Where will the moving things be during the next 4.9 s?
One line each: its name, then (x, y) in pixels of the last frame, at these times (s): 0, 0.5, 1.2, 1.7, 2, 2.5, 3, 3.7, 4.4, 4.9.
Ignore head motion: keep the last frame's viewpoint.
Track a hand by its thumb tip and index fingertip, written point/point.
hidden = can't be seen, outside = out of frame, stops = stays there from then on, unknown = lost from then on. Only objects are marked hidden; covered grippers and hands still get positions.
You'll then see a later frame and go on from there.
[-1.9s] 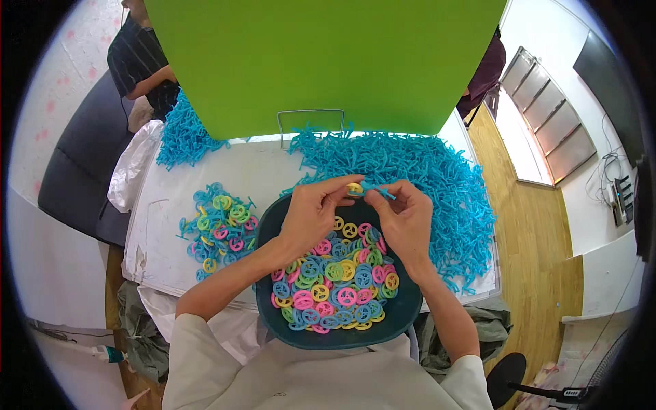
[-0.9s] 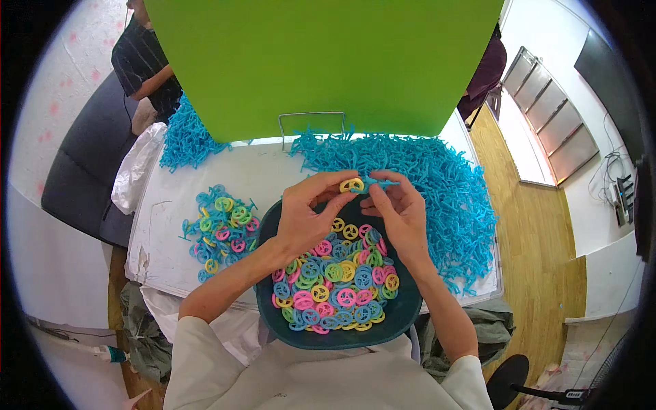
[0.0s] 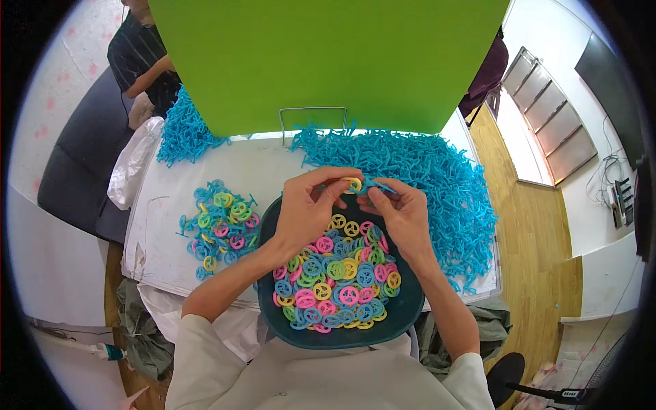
yellow plastic wheel: (352, 186) (357, 182) (361, 178) (359, 181) (370, 181) (361, 186) (351, 199) (356, 195) (343, 198) (334, 197)
blue plastic toy bike frame: (372, 186) (367, 191) (367, 187) (365, 183) (367, 188) (369, 189) (363, 199) (356, 204) (343, 210) (342, 204)
left hand: (346, 181)/(355, 174) (346, 171)/(358, 166) (356, 162)/(356, 168) (347, 163)/(356, 177) (353, 167)/(370, 159) (342, 180)/(355, 167) (337, 197)/(348, 194) (345, 190)/(348, 181) (330, 189)/(342, 184) (325, 188)/(333, 179)
right hand: (371, 191)/(365, 183) (373, 191)/(356, 188) (367, 193)/(358, 186) (366, 189)/(356, 182) (373, 184)/(359, 185) (376, 187)/(364, 191) (367, 193)/(357, 201) (362, 201)/(361, 179) (351, 211)/(349, 198) (348, 211)/(346, 201)

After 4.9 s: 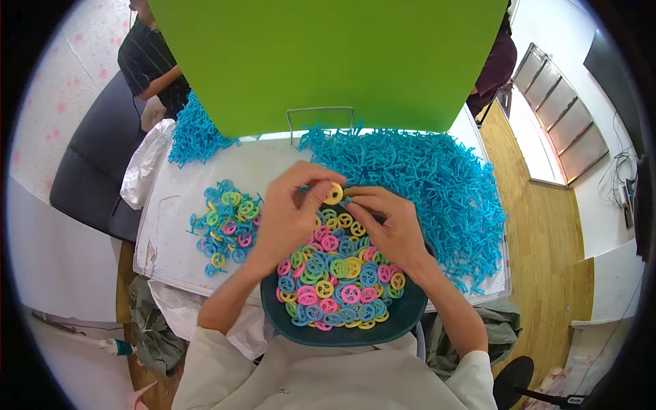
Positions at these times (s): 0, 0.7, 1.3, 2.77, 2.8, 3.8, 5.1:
yellow plastic wheel: (332, 193) (160, 227) stops
blue plastic toy bike frame: (347, 202) (382, 188) (381, 187) (379, 187) (379, 186) (391, 183) (385, 191)
yellow plastic wheel: hidden hidden hidden (364, 188) (364, 187) (378, 191) (387, 212)
left hand: (330, 186)/(338, 177) (153, 220)/(149, 215) (340, 228)/(355, 213) (356, 187)/(369, 176) (356, 187)/(368, 175) (358, 208)/(368, 191) (363, 188)/(360, 187)
right hand: (354, 208)/(351, 198) (368, 195)/(376, 186) (380, 197)/(383, 179) (382, 188)/(379, 181) (381, 188)/(380, 181) (399, 172)/(399, 161) (375, 195)/(379, 175)

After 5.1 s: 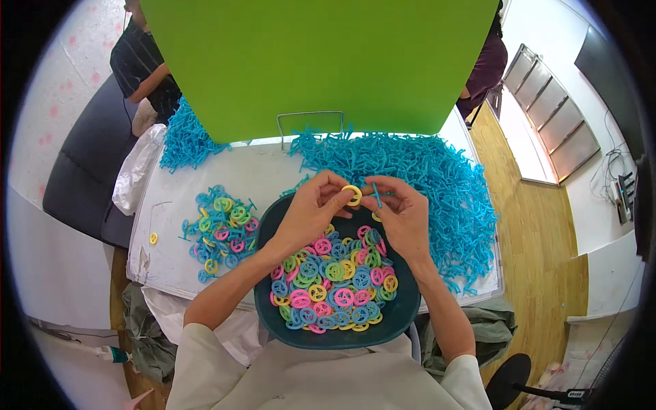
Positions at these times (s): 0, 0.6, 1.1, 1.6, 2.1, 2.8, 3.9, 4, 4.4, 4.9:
blue plastic toy bike frame: (374, 196) (372, 198) (366, 197) (359, 199) (235, 183) hidden hidden hidden hidden hidden
yellow plastic wheel: (377, 216) (371, 223) (363, 222) (354, 219) (226, 203) hidden hidden hidden hidden hidden
yellow plastic wheel: (351, 195) (348, 192) (352, 190) (351, 186) (229, 166) hidden hidden hidden hidden hidden
blue plastic toy bike frame: hidden hidden hidden hidden hidden hidden (376, 184) (388, 192) (371, 195) (369, 202)
light blue plastic wheel: hidden hidden hidden hidden hidden hidden hidden (348, 220) (346, 191) (347, 197)
left hand: (352, 193)/(350, 192) (348, 189)/(344, 186) (345, 187)/(350, 178) (343, 184)/(347, 177) (224, 159)/(232, 156) (330, 158)/(334, 149) (331, 233)/(339, 225) (345, 227)/(350, 216) (345, 185)/(348, 185) (345, 189)/(346, 195)
right hand: (364, 200)/(369, 179) (362, 201)/(365, 182) (366, 196)/(364, 189) (365, 196)/(366, 188) (355, 203)/(352, 188) (364, 195)/(361, 190) (375, 193)/(379, 171) (377, 192)/(383, 170) (370, 198)/(370, 187) (369, 204)/(363, 198)

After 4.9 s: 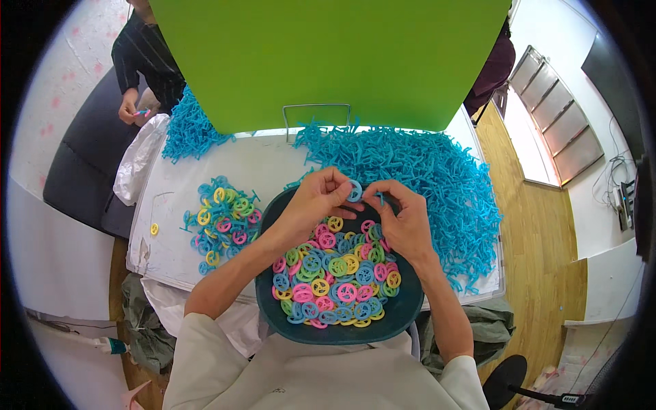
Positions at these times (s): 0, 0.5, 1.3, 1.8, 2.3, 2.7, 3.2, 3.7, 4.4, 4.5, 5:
blue plastic toy bike frame: (374, 197) (370, 199) (374, 189) (375, 193) (374, 195) (360, 194) (380, 179) (375, 185) (365, 195) (366, 195) (375, 183)
light blue plastic wheel: (353, 191) (350, 190) (356, 183) (358, 185) (360, 186) (349, 183) (364, 180) hidden hidden hidden hidden
left hand: (351, 183)/(352, 189) (350, 185)/(348, 187) (351, 179)/(361, 168) (350, 182)/(348, 182) (354, 184)/(351, 180) (344, 174)/(346, 175) (369, 236)/(375, 227) (350, 176)/(356, 176) (349, 185)/(346, 187) (350, 186)/(347, 187) (349, 183)/(363, 173)
right hand: (374, 199)/(368, 193) (368, 202)/(365, 197) (369, 192)/(369, 180) (371, 191)/(374, 185) (372, 190)/(374, 188) (367, 200)/(360, 181) (382, 184)/(383, 175) (380, 192)/(383, 183) (368, 198)/(369, 192) (367, 198)/(370, 193) (371, 189)/(373, 187)

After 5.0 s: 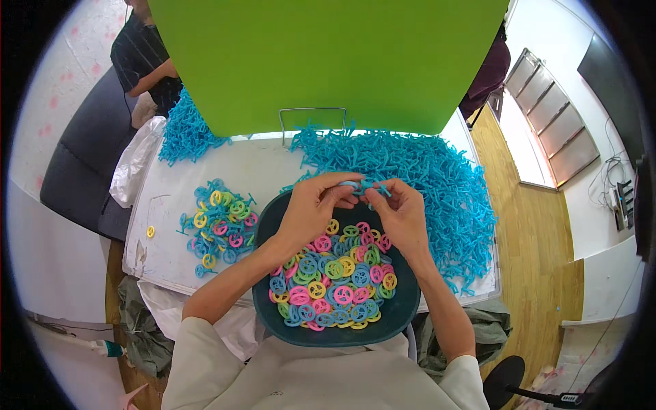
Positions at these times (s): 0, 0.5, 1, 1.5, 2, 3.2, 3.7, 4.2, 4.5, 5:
blue plastic toy bike frame: (370, 187) (372, 188) (373, 187) (346, 173) hidden hidden hidden hidden hidden hidden
light blue plastic wheel: hidden (371, 211) (375, 207) (359, 189) hidden hidden hidden hidden hidden hidden
light blue plastic wheel: (350, 187) (352, 189) (354, 187) (323, 170) hidden hidden hidden hidden hidden hidden
blue plastic toy bike frame: hidden hidden hidden hidden hidden (384, 174) (394, 175) (383, 183) (380, 183) (367, 185)
green plastic wheel: hidden hidden hidden hidden hidden hidden hidden (358, 185) (354, 187) (343, 177)
left hand: (345, 187)/(358, 177) (340, 183)/(346, 183) (345, 185)/(350, 182) (328, 177)/(327, 158) (222, 191)/(226, 178) (368, 174)/(366, 178) (349, 235)/(362, 227) (355, 186)/(359, 180) (353, 187)/(354, 182) (344, 173)/(346, 171)
right hand: (366, 192)/(369, 190) (367, 194)/(363, 194) (368, 190)/(368, 188) (358, 200)/(358, 192) (357, 199)/(353, 198) (374, 189)/(379, 169) (387, 181)/(386, 175) (374, 189)/(376, 183) (370, 192)/(376, 181) (372, 192)/(375, 166)

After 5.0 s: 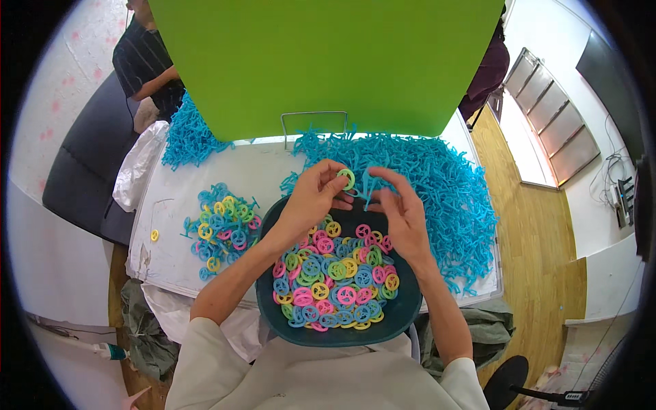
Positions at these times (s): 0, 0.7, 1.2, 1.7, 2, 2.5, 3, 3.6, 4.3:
blue plastic toy bike frame: (369, 187) (374, 190) (373, 196) (376, 199) (374, 202) (347, 186) (352, 187) (364, 193) (371, 191)
green plastic wheel: (345, 179) (352, 185) (354, 186) (362, 184) (363, 187) (342, 186) (351, 204) (361, 208) (372, 213)
left hand: (346, 175)/(348, 173) (351, 183)/(351, 183) (357, 185)/(356, 185) (356, 181)/(365, 171) (357, 184)/(366, 175) (339, 181)/(345, 177) (320, 229)/(331, 221) (343, 175)/(342, 174) (345, 182)/(353, 182)
right hand: (374, 193)/(377, 168) (367, 196)/(368, 187) (363, 196)/(360, 192) (374, 189)/(376, 185) (371, 192)/(374, 191) (359, 204)/(357, 185) (358, 201)/(364, 190) (373, 198)/(375, 189) (370, 198)/(371, 193)

